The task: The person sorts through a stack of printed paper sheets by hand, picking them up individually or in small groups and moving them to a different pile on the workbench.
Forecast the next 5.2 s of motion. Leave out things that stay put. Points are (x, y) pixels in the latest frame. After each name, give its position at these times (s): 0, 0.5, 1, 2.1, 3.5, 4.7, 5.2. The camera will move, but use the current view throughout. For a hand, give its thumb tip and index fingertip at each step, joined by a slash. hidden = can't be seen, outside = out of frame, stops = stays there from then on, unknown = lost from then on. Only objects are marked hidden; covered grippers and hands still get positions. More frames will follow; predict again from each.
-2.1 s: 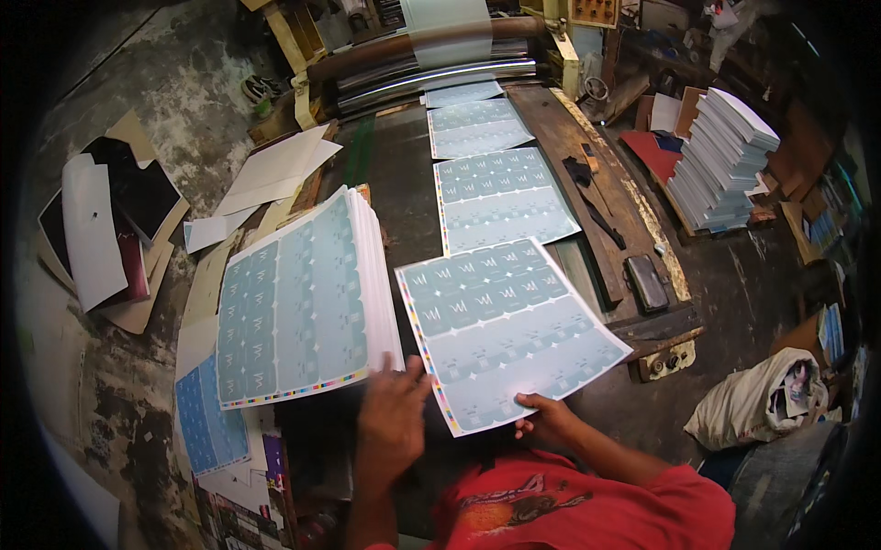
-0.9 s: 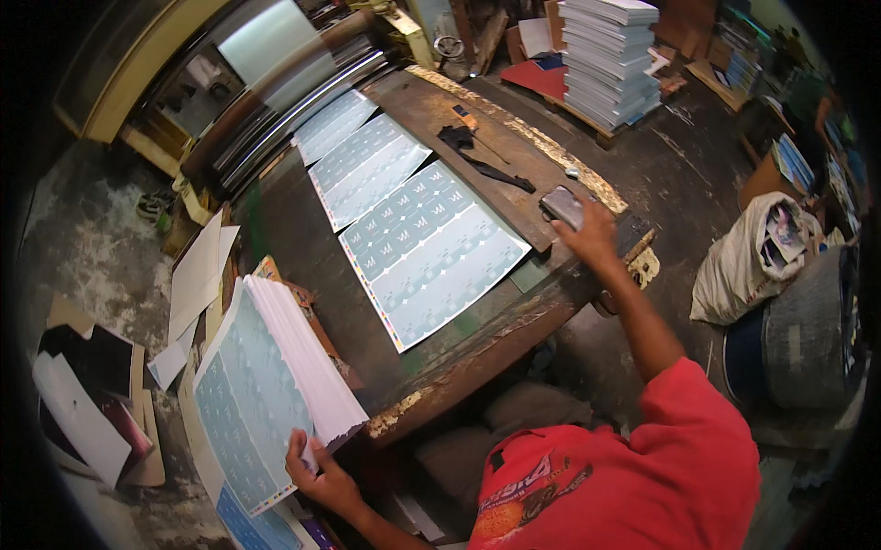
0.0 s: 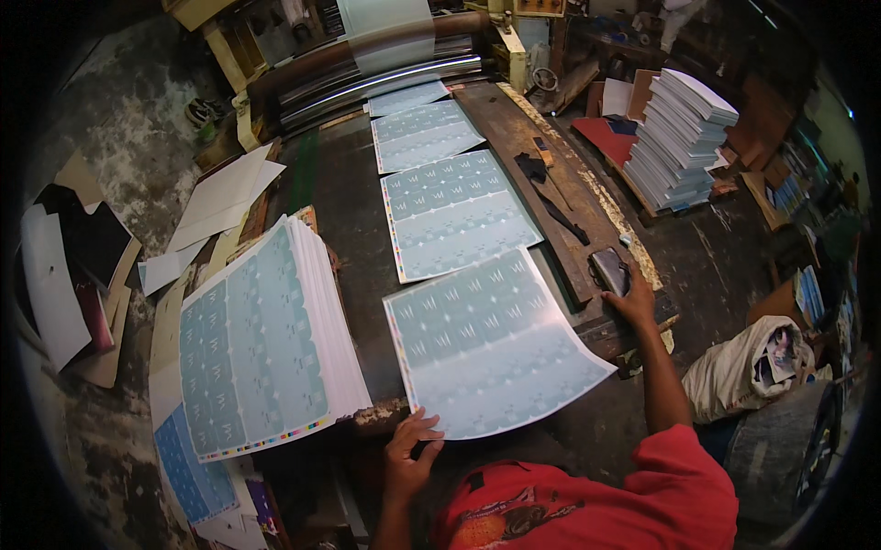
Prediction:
dark phone case: (610, 271) (624, 284) (623, 288) stops
teal printed sheet: (485, 344) (490, 315) (472, 282) (362, 114) stops
teal printed sheet: (251, 346) (251, 346) (251, 346) (317, 325) (462, 258) (391, 202) (391, 202)
teal printed sheet: hidden hidden hidden (208, 392) (223, 358) (492, 330) (477, 286)
left hand: (442, 443)/(441, 435) (447, 400)/(445, 393) (448, 384)/(449, 356) (387, 457)/(390, 433) (303, 410)/(305, 400) (341, 416)/(321, 401) (314, 403)/(318, 395)
right hand: (609, 296)/(634, 259) (619, 305)/(647, 276) (599, 314)/(621, 285) (474, 354)/(446, 359) (497, 318)/(496, 312) (513, 391)/(499, 400) (511, 346)/(496, 349)

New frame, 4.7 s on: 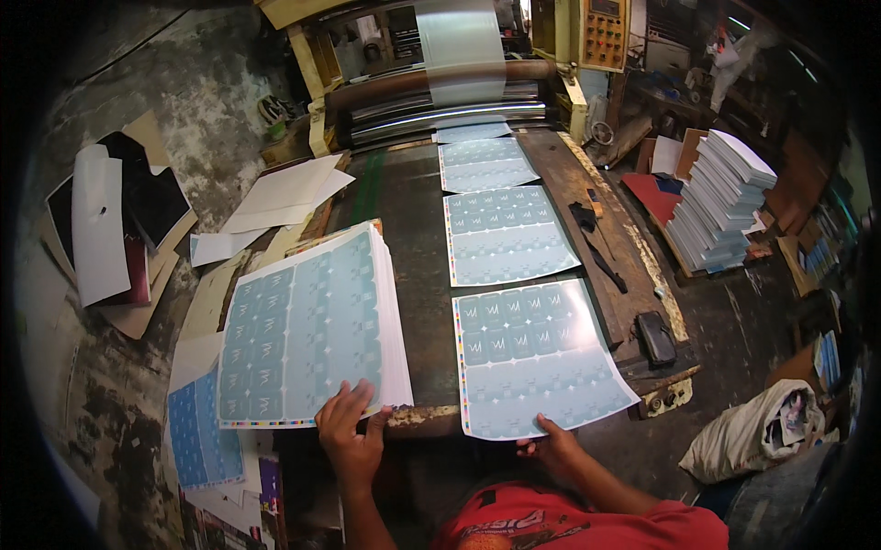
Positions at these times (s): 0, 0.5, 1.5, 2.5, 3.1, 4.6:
teal printed sheet: (534, 355) (526, 315) (540, 209) stops
teal printed sheet: (296, 334) (297, 335) (547, 363) (544, 327) (524, 293) (513, 169)
teal printed sheet: hidden hidden hidden (591, 391) (617, 374) (584, 312)
left hand: (388, 408)/(371, 392) (365, 392)/(368, 386) (486, 453)/(491, 453) (484, 370)/(489, 375) (460, 333)/(455, 325) (508, 427)/(530, 405)
right hand: (540, 417)/(525, 425) (545, 376)/(530, 378) (577, 415)/(567, 401) (551, 444)/(550, 439) (549, 474)/(550, 464) (546, 449)/(549, 437)

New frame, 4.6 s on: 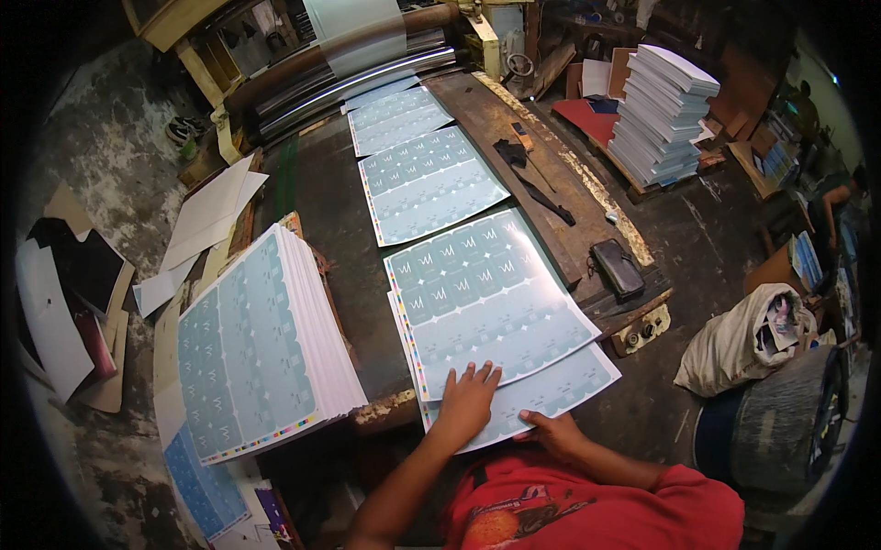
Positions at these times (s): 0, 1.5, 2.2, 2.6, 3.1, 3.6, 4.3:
teal printed sheet: (485, 301) (373, 180) stops
teal printed sheet: (530, 392) (510, 359) (454, 281) (435, 268) (318, 117) stops
teal printed sheet: hidden hidden (502, 329) (485, 307) (493, 330) (506, 349) (483, 298)
left hand: (478, 398)/(496, 370) (513, 455)/(525, 417) (516, 413)/(522, 389) (507, 381)/(509, 360) (523, 425)/(520, 405) (356, 420)/(290, 370) (304, 408)/(296, 390)
right hand: (524, 413)/(525, 397) (531, 434)/(525, 416) (532, 361)/(513, 361) (527, 365)/(508, 364) (535, 402)/(518, 417) (532, 431)/(515, 440) (517, 368)/(497, 381)

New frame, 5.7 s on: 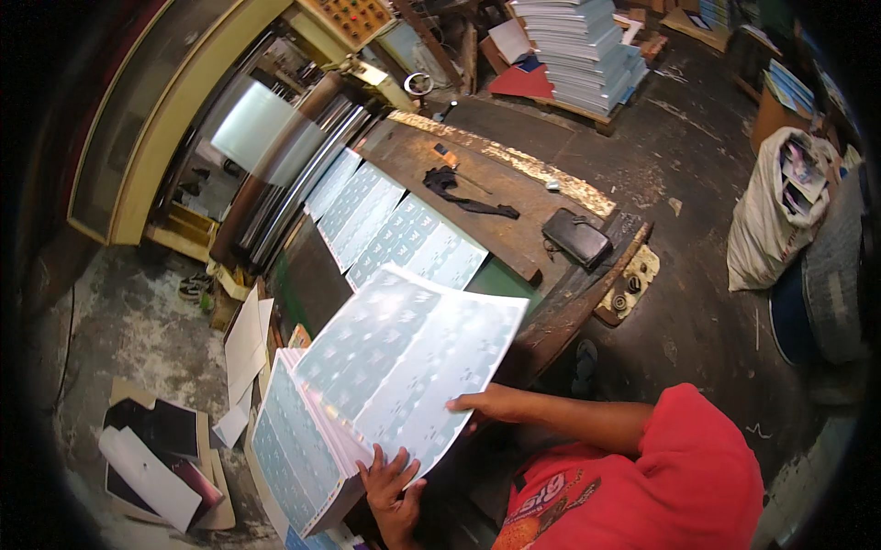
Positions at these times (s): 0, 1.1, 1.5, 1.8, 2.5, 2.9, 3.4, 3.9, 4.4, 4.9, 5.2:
teal printed sheet: (406, 360) (324, 394) (214, 351) stops
teal printed sheet: (293, 447) (263, 469) (255, 474) (250, 473) (387, 399) (385, 393) (358, 372) (279, 361) stops
teal printed sheet: hidden hidden hidden (277, 459) (277, 459) (277, 459) (276, 462) (271, 455) (432, 364) (463, 359) (447, 339)
left hand: (417, 479)/(407, 465) (338, 472)/(342, 463) (341, 473)/(339, 466) (316, 491)/(323, 480) (370, 479)/(341, 465) (365, 476)/(345, 468) (345, 474)/(343, 467) (335, 488)/(336, 477) (388, 484)/(358, 466) (361, 477)/(344, 468) (348, 475)/(344, 469)
right hand: (447, 400)/(440, 404) (495, 348)/(490, 356) (497, 350)/(500, 337) (486, 361)/(480, 355) (513, 391)/(511, 395) (524, 380)/(519, 394) (501, 344)/(495, 358) (478, 356)/(476, 350) (501, 385)/(500, 386) (527, 391)/(525, 405) (508, 362)/(504, 378)

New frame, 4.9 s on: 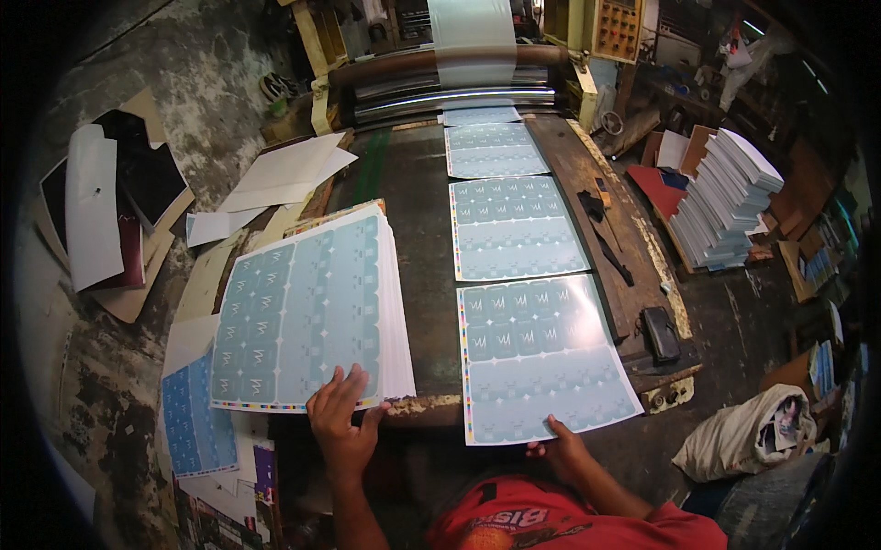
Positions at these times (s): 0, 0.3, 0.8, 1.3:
teal printed sheet: (540, 355) (534, 328) (528, 292) (548, 252)
teal printed sheet: (296, 316) (294, 318) (286, 311) (478, 320)
left hand: (383, 400)/(364, 377) (370, 388)/(363, 378) (315, 382)/(329, 376) (474, 457)/(464, 426)
right hand: (552, 417)/(535, 426) (555, 384)/(534, 393) (551, 358)/(537, 358) (539, 381)/(525, 375)

